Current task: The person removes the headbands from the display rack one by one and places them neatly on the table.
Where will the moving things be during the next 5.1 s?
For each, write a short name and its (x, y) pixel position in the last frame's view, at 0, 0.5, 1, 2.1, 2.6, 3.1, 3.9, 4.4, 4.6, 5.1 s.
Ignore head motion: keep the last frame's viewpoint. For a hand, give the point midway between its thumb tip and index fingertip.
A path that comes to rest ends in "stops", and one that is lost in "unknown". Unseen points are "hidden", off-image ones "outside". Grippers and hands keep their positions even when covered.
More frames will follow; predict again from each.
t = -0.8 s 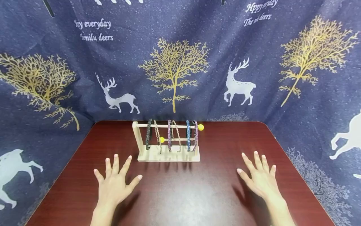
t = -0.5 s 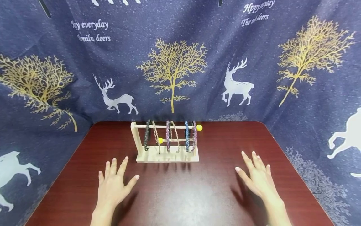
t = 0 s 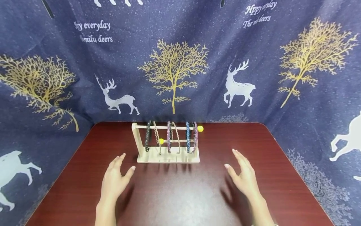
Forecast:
purple beaded headband: (196, 136) (196, 136) (196, 136) (196, 136) (196, 135) (196, 131) (203, 124) (214, 124) (217, 126) (218, 130)
left hand: (127, 161) (129, 161) (134, 159) (143, 153) stops
right hand: (230, 159) (217, 158) (207, 156) (193, 148) (193, 150) (195, 145) (203, 141) (211, 139) (213, 140) (216, 143)

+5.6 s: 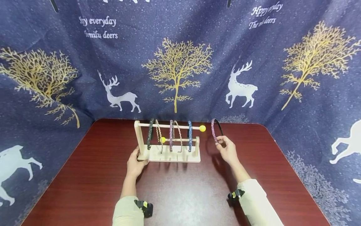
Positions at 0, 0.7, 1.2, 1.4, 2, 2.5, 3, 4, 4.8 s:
purple beaded headband: (217, 131) (214, 133) (211, 135) stops
right hand: (216, 142) (213, 142) (208, 143) (208, 145) (207, 145) (207, 142) (203, 143) (190, 148) (194, 141)

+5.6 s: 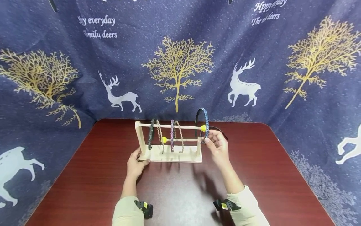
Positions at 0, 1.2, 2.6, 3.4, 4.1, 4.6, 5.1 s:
blue beaded headband: (203, 123) (230, 129) (244, 135) (243, 139) stops
right hand: (206, 137) (232, 141) (241, 144) (236, 144) (234, 142) (224, 139) (216, 141)

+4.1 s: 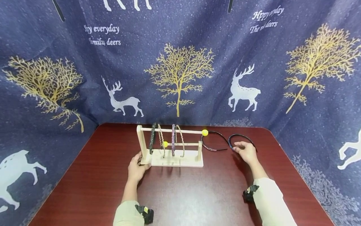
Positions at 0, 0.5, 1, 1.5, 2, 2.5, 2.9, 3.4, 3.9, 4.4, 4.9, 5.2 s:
gold braided headband: (181, 140) (181, 140) (181, 140) (181, 140) (181, 140) (181, 140) (181, 139) (184, 131) (191, 128) (200, 124) (213, 124) (225, 128)
right hand: (235, 146) (225, 143) (216, 145) (205, 146) (192, 148) (184, 149) (182, 151) (186, 145) (193, 144) (201, 141) (213, 138) (219, 140)

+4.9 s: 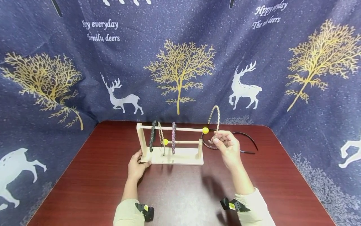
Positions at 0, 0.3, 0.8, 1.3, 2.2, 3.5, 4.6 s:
gold braided headband: (214, 122) (226, 127) (226, 137) (224, 146) (220, 159) (220, 162) (220, 162)
right hand: (214, 137) (220, 139) (219, 149) (217, 158) (213, 169) (199, 157) (173, 151)

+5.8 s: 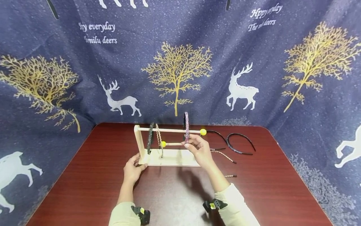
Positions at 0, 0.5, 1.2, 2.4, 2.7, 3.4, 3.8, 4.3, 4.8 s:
purple beaded headband: (187, 128) (197, 127) (221, 129) (244, 155) (249, 162) (253, 166) (254, 163) stops
right hand: (184, 142) (195, 141) (218, 143) (244, 166) (249, 172) (251, 179) (249, 174) (247, 169) (229, 160)

